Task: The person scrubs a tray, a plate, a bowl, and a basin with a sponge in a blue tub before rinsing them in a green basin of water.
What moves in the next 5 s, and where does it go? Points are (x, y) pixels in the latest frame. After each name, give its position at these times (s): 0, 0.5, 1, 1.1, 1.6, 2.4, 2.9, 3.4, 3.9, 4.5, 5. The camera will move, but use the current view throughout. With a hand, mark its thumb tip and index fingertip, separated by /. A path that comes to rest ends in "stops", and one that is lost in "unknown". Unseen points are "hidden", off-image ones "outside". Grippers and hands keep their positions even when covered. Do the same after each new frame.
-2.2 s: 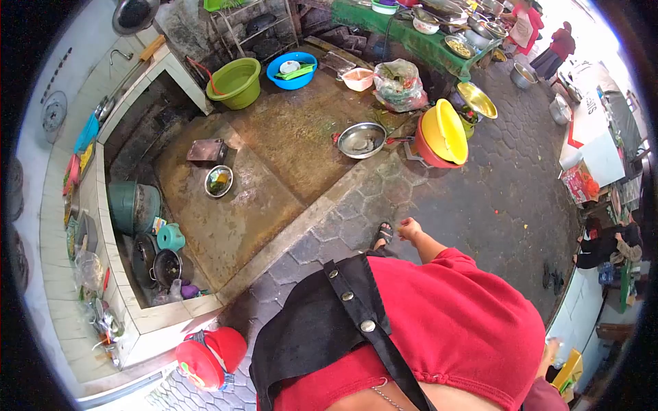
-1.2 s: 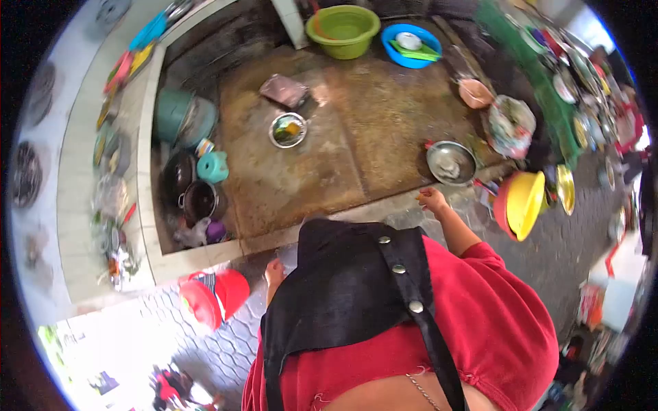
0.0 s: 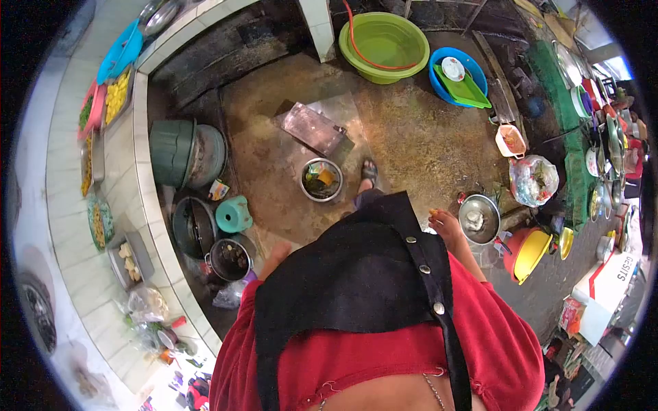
small piece of fried food: (433, 213) (429, 125) (462, 148) (467, 156) (452, 52) hidden hidden hidden hidden outside outside
left hand: (291, 243)/(289, 242) (269, 164)/(270, 165) (272, 141)/(272, 144) (270, 134)/(270, 137) (278, 92)/(281, 95) (239, 47)/(241, 48) (230, 73)/(231, 76) (226, 81)/(227, 82) (233, 71)/(233, 73) (251, 41)/(252, 43) (272, 49)/(269, 49)
right hand: (437, 213)/(436, 208) (436, 123)/(433, 122) (465, 148)/(462, 148) (469, 156)/(466, 156) (461, 55)/(458, 52) unknown

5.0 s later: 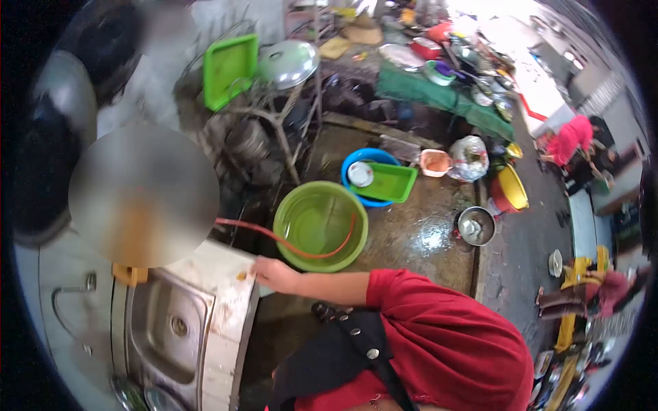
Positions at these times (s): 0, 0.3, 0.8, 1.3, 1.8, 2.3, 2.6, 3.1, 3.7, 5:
low brown wooden stool: hidden hidden hidden hidden hidden hidden hidden (361, 308) (364, 338) hidden
left hand: (287, 340)/(283, 341) (296, 304)/(292, 305) (335, 273)/(330, 274) (385, 247)/(380, 247) (373, 268)/(367, 270) (333, 288)/(326, 293) (353, 271)/(351, 270) (357, 255)/(356, 251) (330, 229)/(328, 225) (323, 241)/(320, 234)
right hand: (262, 278)/(260, 276) (369, 293)/(362, 286) (411, 276)/(409, 276) (435, 272)/(432, 273) (432, 276)/(432, 277) (398, 301)/(395, 299) (387, 293)/(386, 289) (374, 291)/(372, 290) (353, 317)/(351, 318) (373, 207)/(374, 207)

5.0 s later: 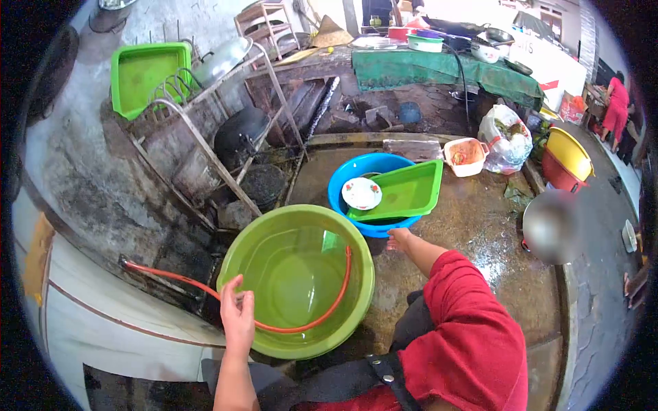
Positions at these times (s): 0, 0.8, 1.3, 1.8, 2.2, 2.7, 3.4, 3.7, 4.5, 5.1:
blue plastic tub: (376, 195) (400, 211) (428, 246) stops
left hand: (249, 296)/(241, 280) (292, 289)/(284, 278) (303, 286)/(305, 287) (375, 208)/(379, 204) (284, 279)/(288, 282) (349, 225)/(346, 217) (347, 208)/(353, 208) (298, 270)/(303, 273) (395, 294)/(397, 284) (390, 292)/(390, 286)
right hand: (386, 232)/(389, 233) (438, 234)/(442, 234) (483, 275)/(486, 278) (397, 238)/(391, 232) (421, 249)/(421, 246) (408, 241)/(406, 237) (388, 221)/(385, 217) (410, 251)/(412, 253) (493, 286)/(494, 276) outside

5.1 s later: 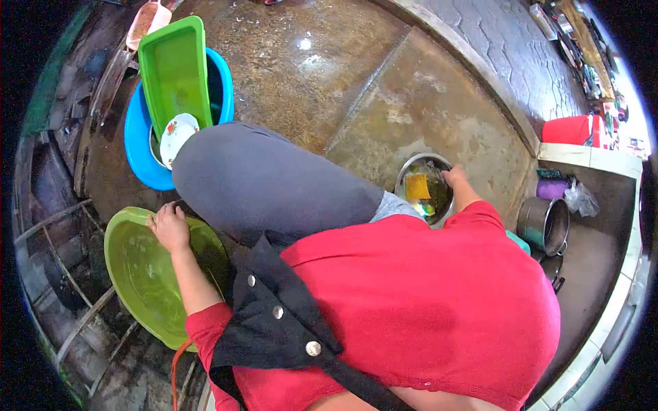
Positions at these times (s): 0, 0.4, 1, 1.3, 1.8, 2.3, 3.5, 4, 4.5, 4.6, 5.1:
small steel soap bowl: (426, 189) (414, 165) (392, 122) (392, 121) (392, 121) (392, 121) hidden hidden hidden hidden hidden
yellow sponge: (416, 187) (416, 187) (416, 187) (373, 114) (376, 109) (367, 112) (68, 214) (106, 181) (96, 215) (96, 218) (92, 223)
white floral plate: (179, 139) (179, 139) (179, 139) (179, 139) (179, 139) (179, 139) (179, 139) (177, 143) (167, 156) (173, 149) (173, 154)
left hand: (177, 209)/(172, 205) (176, 208)/(173, 206) (175, 208)/(172, 206) (175, 207)/(173, 206) (175, 208)/(172, 207) (174, 207)/(173, 207) (166, 209)/(167, 212) (164, 208)/(165, 210) (140, 229)/(134, 228) (142, 247)/(140, 247) (133, 195)/(147, 183)
right hand: (441, 172)/(452, 169) (419, 131)/(427, 126) (381, 89)/(386, 80) (373, 138)/(375, 122) (376, 138)/(373, 122) (377, 127)/(375, 119) (178, 119)/(174, 120) (192, 142)/(181, 147) (173, 157)/(170, 153) (180, 156)/(176, 154) (177, 161)/(175, 158)

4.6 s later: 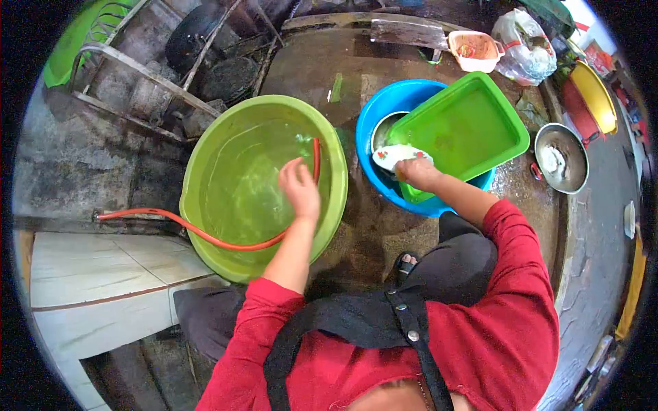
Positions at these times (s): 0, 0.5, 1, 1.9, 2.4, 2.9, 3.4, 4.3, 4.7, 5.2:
yellow sponge: (402, 171) (400, 175) (388, 196) hidden hidden hidden hidden (404, 172) (419, 181) (420, 177)
white floral plate: (401, 157) (400, 161) (397, 170) (420, 181) (414, 185) (420, 191) (425, 196) (423, 193) (415, 191) (416, 193)
left hand: (305, 169)/(301, 163) (366, 147)/(375, 154) (381, 181)/(382, 170) (379, 173)/(387, 168) (366, 179)/(377, 173) (378, 185)/(389, 179) (379, 188)/(396, 184) stops
right hand: (406, 176)/(405, 170) (404, 179)/(405, 175) (395, 207)/(391, 194) (400, 187)/(391, 163) (386, 186)/(380, 166) (397, 190)/(392, 167) (394, 195)/(389, 172) (406, 188)/(403, 166) (419, 200)/(416, 178) (418, 197)/(411, 175)

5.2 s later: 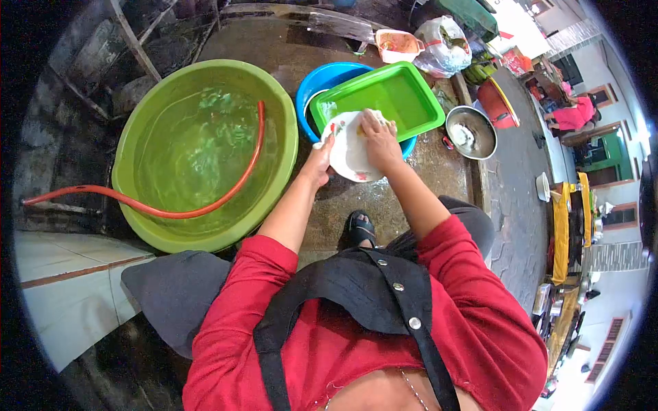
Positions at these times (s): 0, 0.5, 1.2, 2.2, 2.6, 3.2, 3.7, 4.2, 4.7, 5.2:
yellow sponge: (363, 129) (333, 152) (380, 131) (349, 103) (345, 130) hidden hidden hidden hidden (416, 229)
white floral plate: (357, 146) (352, 139) (347, 138) (350, 146) (349, 132) (410, 126) (447, 155) (408, 201) (404, 204) (406, 208)
left hand: (331, 132)/(342, 135) (317, 123)/(341, 129) (318, 119)/(332, 115) (330, 113)/(345, 116) (332, 117)/(344, 115) (400, 163)/(417, 148) (311, 160)/(313, 131) (309, 161)/(315, 139) stops
right hand: (363, 145)/(356, 127) (347, 160)/(345, 152) (376, 131)/(388, 121) (350, 111)/(351, 99) (350, 138)/(359, 121) (434, 138)/(431, 132) (467, 162)/(466, 164) (405, 215)/(405, 217) (413, 213)/(412, 218) (411, 225)/(412, 230)

